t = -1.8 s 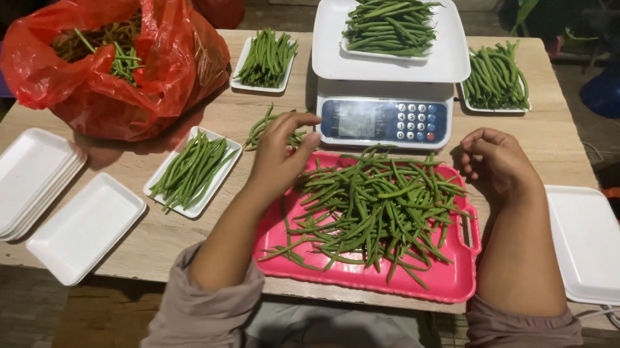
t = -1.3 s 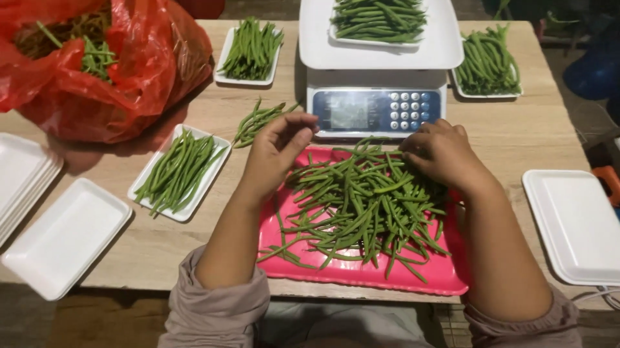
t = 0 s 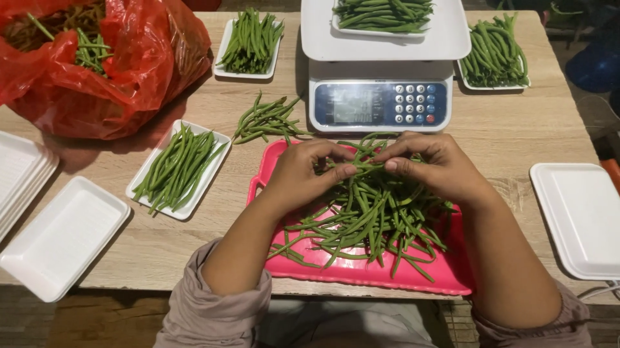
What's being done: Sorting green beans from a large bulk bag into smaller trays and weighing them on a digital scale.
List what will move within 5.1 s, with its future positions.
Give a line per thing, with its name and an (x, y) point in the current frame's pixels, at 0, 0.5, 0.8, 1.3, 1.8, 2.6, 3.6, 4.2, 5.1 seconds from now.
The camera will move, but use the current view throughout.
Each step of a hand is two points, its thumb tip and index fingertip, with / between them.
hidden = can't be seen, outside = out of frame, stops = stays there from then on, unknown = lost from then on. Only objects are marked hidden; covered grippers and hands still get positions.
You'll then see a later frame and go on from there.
green bean: (368, 167) (377, 157) (365, 151) (408, 24) (389, 23) hidden hidden hidden hidden
left hand: (355, 169)/(352, 158) (345, 155)/(342, 156) (343, 152)/(335, 151) (328, 135)/(330, 129) (328, 132)/(333, 131) (321, 132)/(327, 137) (313, 128)/(318, 131) (309, 126)/(317, 127) (308, 122)/(316, 126)
right hand: (383, 166)/(376, 158) (403, 141)/(391, 137) (385, 162)/(380, 147) (431, 34)/(436, 23) (417, 31)/(418, 24) (403, 26)/(407, 16) (503, 35)/(496, 18) (440, 20)/(440, 3) (429, 24)/(434, 24)

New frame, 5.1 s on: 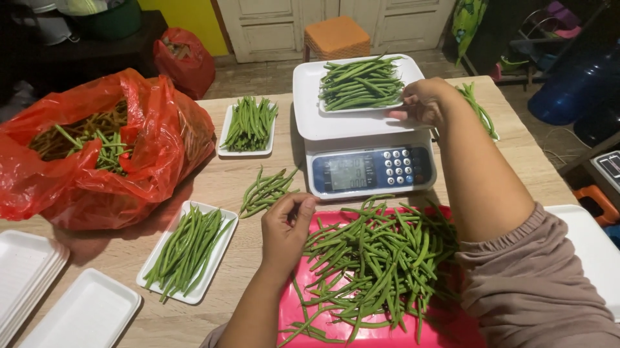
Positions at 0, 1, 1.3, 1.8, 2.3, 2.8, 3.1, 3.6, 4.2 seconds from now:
white foam tray of green beans: (361, 85) (403, 56) (500, 55) (558, 143) (535, 168) (521, 165) (517, 163) (498, 149) (508, 155)
right hand: (402, 98)/(406, 96) (445, 83)/(438, 74) (543, 97)/(535, 70) (616, 162)/(603, 154) (587, 182)/(575, 174) (573, 181)/(580, 175) (567, 174)/(563, 171) (545, 162)/(530, 156) (560, 165)/(552, 157)

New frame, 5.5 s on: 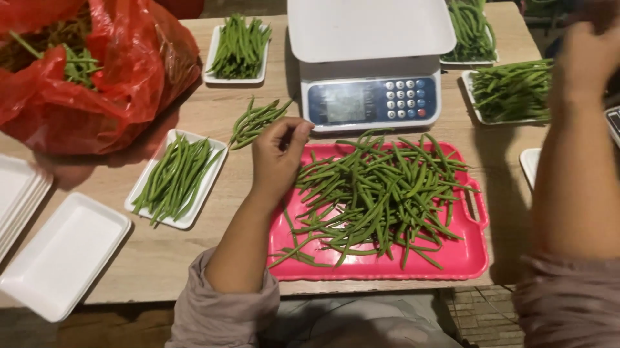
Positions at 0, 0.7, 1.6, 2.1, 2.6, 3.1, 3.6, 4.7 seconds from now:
white foam tray of green beans: (176, 178) (176, 178) (228, 162) (374, 4) (382, 9) (377, 22) stops
left hand: (308, 127)/(311, 130) (229, 161)/(185, 125) (241, 208)/(212, 124) (366, 48)/outside (368, 49)/outside (321, 57)/(328, 80) (296, 106)/(292, 91) (334, 136)/(332, 142)
right hand: (575, 31)/(580, 7) (509, 94)/(494, 76) (458, 100)/(457, 95) (438, 99)/(441, 92) (438, 102)/(440, 95) (443, 101)/(447, 92) (465, 97)/(466, 88) (421, 128)/(420, 124)

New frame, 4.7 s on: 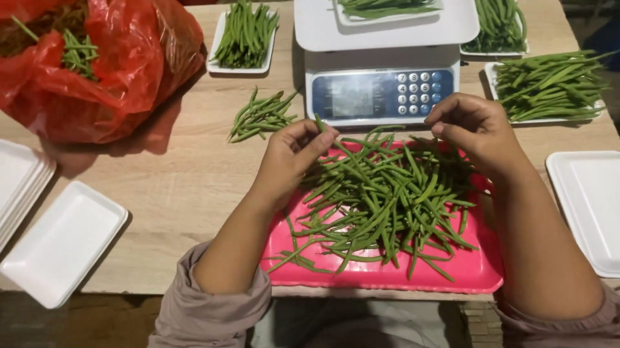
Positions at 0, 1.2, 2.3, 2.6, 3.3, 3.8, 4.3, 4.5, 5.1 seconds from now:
long curved green bean: hidden hidden hidden (338, 162) (306, 128) (352, 143) (361, 148) (364, 146) (367, 143)
left hand: (333, 135)/(331, 141) (302, 151)/(302, 136) (313, 177)/(316, 175) (311, 161)/(310, 161) (284, 130)/(280, 136) (326, 142)/(325, 146) (333, 149)/(334, 139) (330, 146)/(330, 135) (328, 142)/(329, 131)
right hand: (433, 127)/(432, 123) (429, 131)/(428, 125) (428, 132)/(428, 127) (404, 160)/(398, 153) (407, 150)/(406, 153) (402, 144)/(391, 146) (403, 151)/(401, 146) (406, 143)/(409, 138) (409, 140)/(412, 133)

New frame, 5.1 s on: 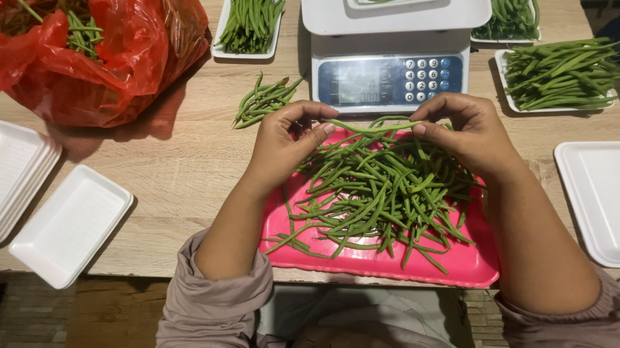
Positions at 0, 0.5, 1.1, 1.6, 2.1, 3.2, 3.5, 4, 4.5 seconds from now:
long curved green bean: (372, 130) (376, 123) (357, 124) (310, 146) (314, 165) hidden hidden hidden hidden
left hand: (332, 128)/(334, 117) (329, 125)/(330, 116) (311, 112)/(310, 106) (289, 108)/(287, 86) (299, 131)/(305, 112) (354, 155)/(350, 134) (349, 145)/(344, 141) (347, 138)/(342, 134) (347, 138)/(344, 130)
right hand: (414, 128)/(417, 120) (423, 133)/(423, 110) (420, 128)/(419, 113) (394, 158)/(391, 152) (409, 135)/(410, 126) (413, 132)/(415, 118) (412, 132)/(414, 120) (412, 133)/(412, 117) (407, 139)/(412, 123)

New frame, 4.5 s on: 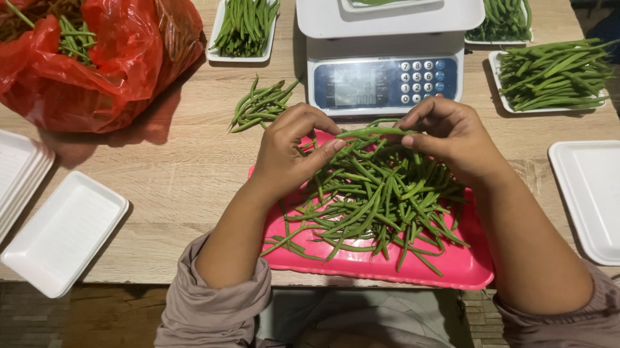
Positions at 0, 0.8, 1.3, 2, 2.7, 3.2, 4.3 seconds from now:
thick green bean: (375, 131) (370, 137) (366, 143) (374, 138) (376, 137) hidden hidden
left hand: (343, 141)/(339, 133) (347, 144)/(341, 134) (347, 143)/(340, 134) (348, 147)/(342, 134) (349, 158)/(345, 149) (333, 129)/(331, 118) (324, 122)/(324, 123)
right hand: (403, 141)/(407, 125) (396, 149)/(396, 133) (393, 148)/(386, 141) (418, 125)/(397, 121) (408, 141)/(395, 117) (431, 32)/(430, 22) (432, 23)/(434, 8)

